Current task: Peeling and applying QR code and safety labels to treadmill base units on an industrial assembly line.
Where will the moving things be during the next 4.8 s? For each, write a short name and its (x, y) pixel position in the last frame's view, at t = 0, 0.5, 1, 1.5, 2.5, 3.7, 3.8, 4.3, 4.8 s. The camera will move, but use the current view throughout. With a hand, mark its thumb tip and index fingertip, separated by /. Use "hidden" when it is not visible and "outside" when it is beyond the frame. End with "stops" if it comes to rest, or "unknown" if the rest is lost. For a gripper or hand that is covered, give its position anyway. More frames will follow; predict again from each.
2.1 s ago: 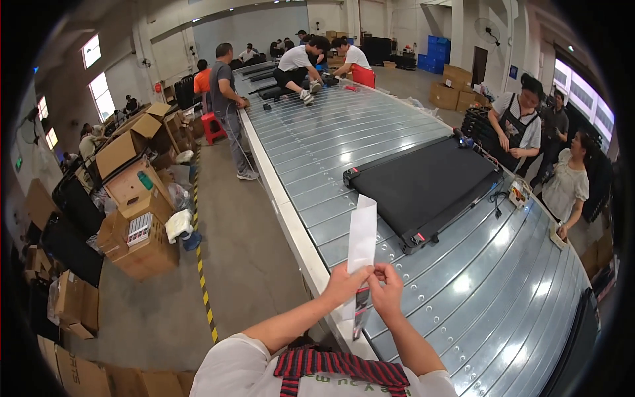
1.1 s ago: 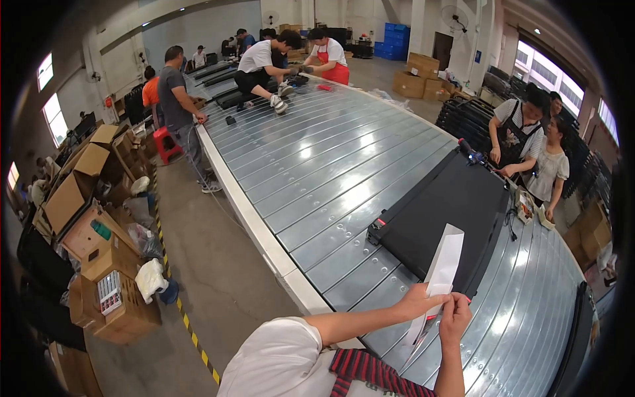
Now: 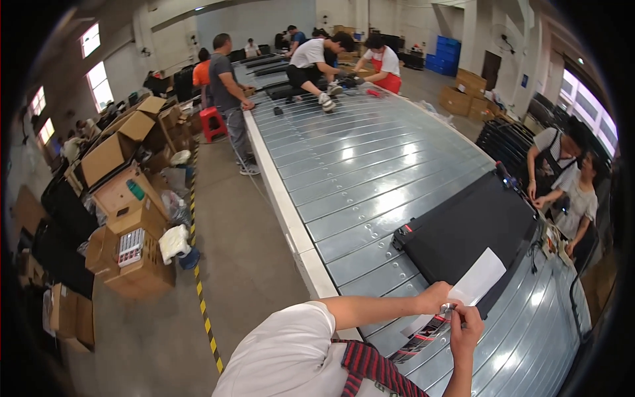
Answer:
white label backing sheets: (456, 300) (452, 283) (426, 331) (452, 316) (452, 322) stops
red and black warning label: (447, 310) (500, 299) (489, 341) (480, 315) stops
left hand: (461, 306)/(454, 304) (443, 293)/(441, 289) (422, 317)/(420, 317) (456, 313)/(459, 315) (460, 316)/(463, 317) stops
right hand: (456, 312)/(457, 309) (491, 315)/(497, 309) (492, 346)/(489, 348) (484, 318)/(482, 319) stops

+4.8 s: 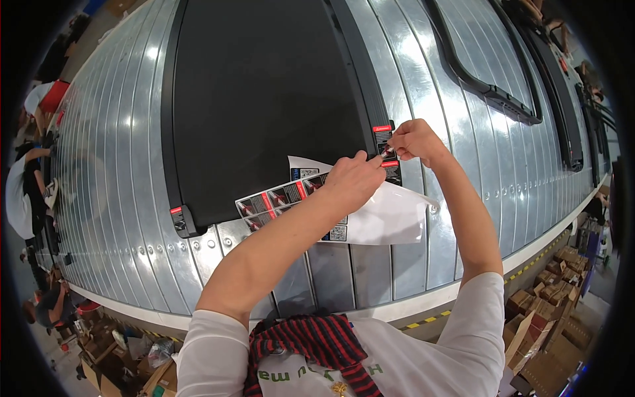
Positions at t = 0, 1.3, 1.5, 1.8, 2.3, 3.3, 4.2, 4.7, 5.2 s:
white label backing sheets: (355, 210) (267, 291) (267, 288) (262, 290) (222, 274) (181, 324) (158, 378) (157, 361) (143, 316)
red and black warning label: (383, 140) (375, 145) (374, 145) (374, 146) (342, 262) stops
left hand: (364, 183)/(367, 182) (242, 296)/(253, 287) (243, 296)/(253, 285) (239, 301)/(246, 288) (197, 296)/(196, 284) (173, 348)/(175, 331) (166, 388)/(163, 378) (161, 369)/(160, 358) (149, 333)/(147, 323)
right hand: (391, 140)/(395, 143) (395, 146)/(395, 141) (394, 146)/(395, 140) (392, 151)/(395, 146) (393, 173)/(389, 154) (217, 314)/(206, 300) (174, 379)/(170, 376) (168, 365)/(164, 361) unknown

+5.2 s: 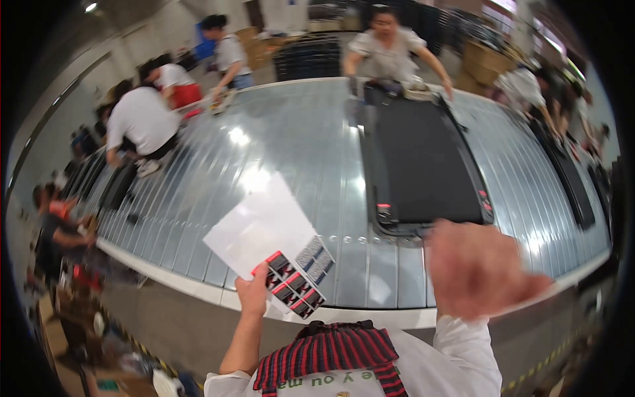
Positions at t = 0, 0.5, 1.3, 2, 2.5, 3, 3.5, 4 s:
white label backing sheets: (270, 246) (286, 242) (286, 243) (298, 241) (292, 245) (290, 234) (278, 232) (274, 242)
left hand: (263, 264)/(261, 259) (270, 257)/(269, 246) (274, 261)/(271, 250) (281, 258)/(281, 247) (278, 259)/(279, 249) (281, 240)/(289, 234) (272, 246)/(282, 240) (258, 254)/(269, 242)
right hand: (552, 285)/(483, 308) outside outside (325, 355)/(335, 358) (298, 330)/(304, 330) (324, 264)/(325, 270) (286, 259)/(290, 258) (308, 243)/(310, 242)

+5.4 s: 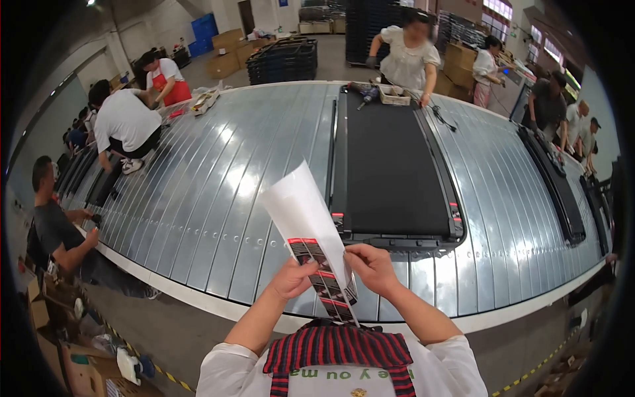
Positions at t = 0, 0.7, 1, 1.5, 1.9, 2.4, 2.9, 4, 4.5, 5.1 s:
white label backing sheets: (313, 236) (298, 235) (291, 240) (278, 223) (281, 233) (289, 214) (361, 227) (312, 261) (323, 250) (329, 240)
blue QR code label: hidden hidden hidden hidden hidden (348, 238) hidden (383, 222) (350, 211) (351, 216)
left hand: (316, 265)/(326, 248) (305, 260)/(314, 246) (298, 262)/(308, 249) (281, 250)/(294, 237) (283, 252)/(291, 241) (278, 231)/(282, 225) (370, 240)/(371, 240) (287, 259)/(291, 260) (317, 241)/(321, 241) (327, 233)/(329, 231)
right hand: (346, 259)/(346, 253) (332, 255)/(334, 251) (325, 258)/(327, 254) (311, 251)/(314, 246) (307, 254)/(310, 251) (362, 232)/(360, 233) (370, 264)/(368, 259) (390, 219)/(391, 220) (357, 208)/(358, 211) (356, 213)/(358, 216)

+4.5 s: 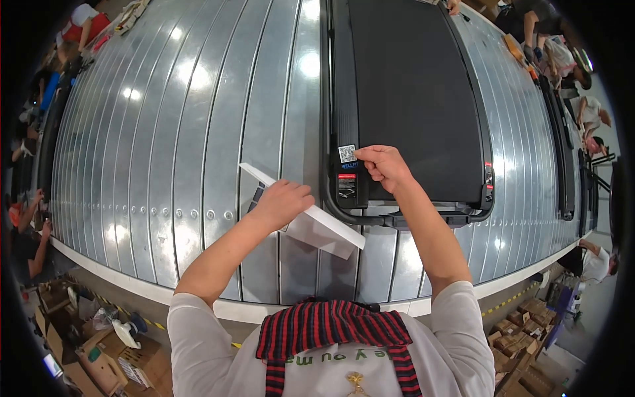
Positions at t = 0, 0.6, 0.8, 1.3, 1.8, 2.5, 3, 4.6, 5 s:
white label backing sheets: (308, 218) (317, 211) (317, 211) (318, 208) (318, 206) (323, 212) (325, 217) (176, 374) (141, 361)
left hand: (298, 205)/(304, 204) (314, 198)/(317, 195) (313, 198)/(317, 196) (316, 195)/(320, 194) (316, 196)/(319, 194) (322, 192)/(327, 190) (326, 193)/(326, 193) (171, 377)/(169, 373) (141, 365)/(137, 362)
right hand: (359, 154)/(360, 158) (356, 159)/(358, 161) (357, 158)/(359, 160) (357, 157)/(359, 160) (358, 158)/(360, 160) (358, 158)/(360, 160) (356, 158)/(356, 163) (191, 252)/(186, 237) (183, 228)/(185, 213)

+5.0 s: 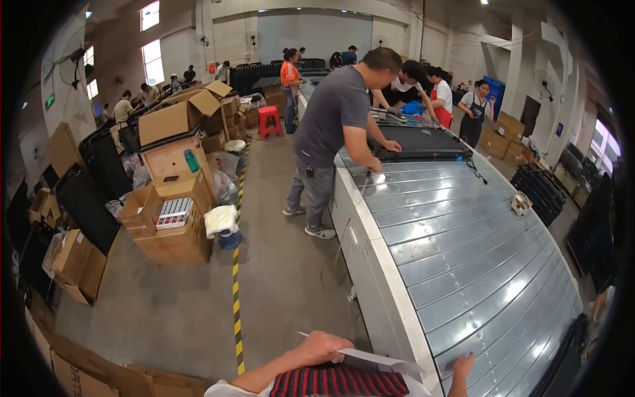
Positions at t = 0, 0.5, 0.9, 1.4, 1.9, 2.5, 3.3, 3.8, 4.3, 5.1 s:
white label backing sheets: (369, 359) (374, 281) (379, 230) (356, 180) (367, 166) (386, 174) (393, 157) (391, 146) stops
left hand: (342, 350)/(351, 347) (345, 275)/(353, 270) (352, 209)/(356, 207) (344, 178)/(346, 180) (356, 164)/(359, 166) (377, 170)/(380, 171) (390, 157)/(393, 161) (392, 144)/(395, 150) (390, 148)/(389, 153) (384, 143)/(385, 148)
right hand: (463, 356)/(472, 353) (396, 269)/(399, 264) (397, 253)/(399, 254) (376, 204)/(371, 207) (380, 188)/(378, 190) (394, 195)/(391, 196) (391, 163)/(395, 164) (392, 154)/(396, 153) (387, 153)/(389, 154) (393, 150)/(392, 152)

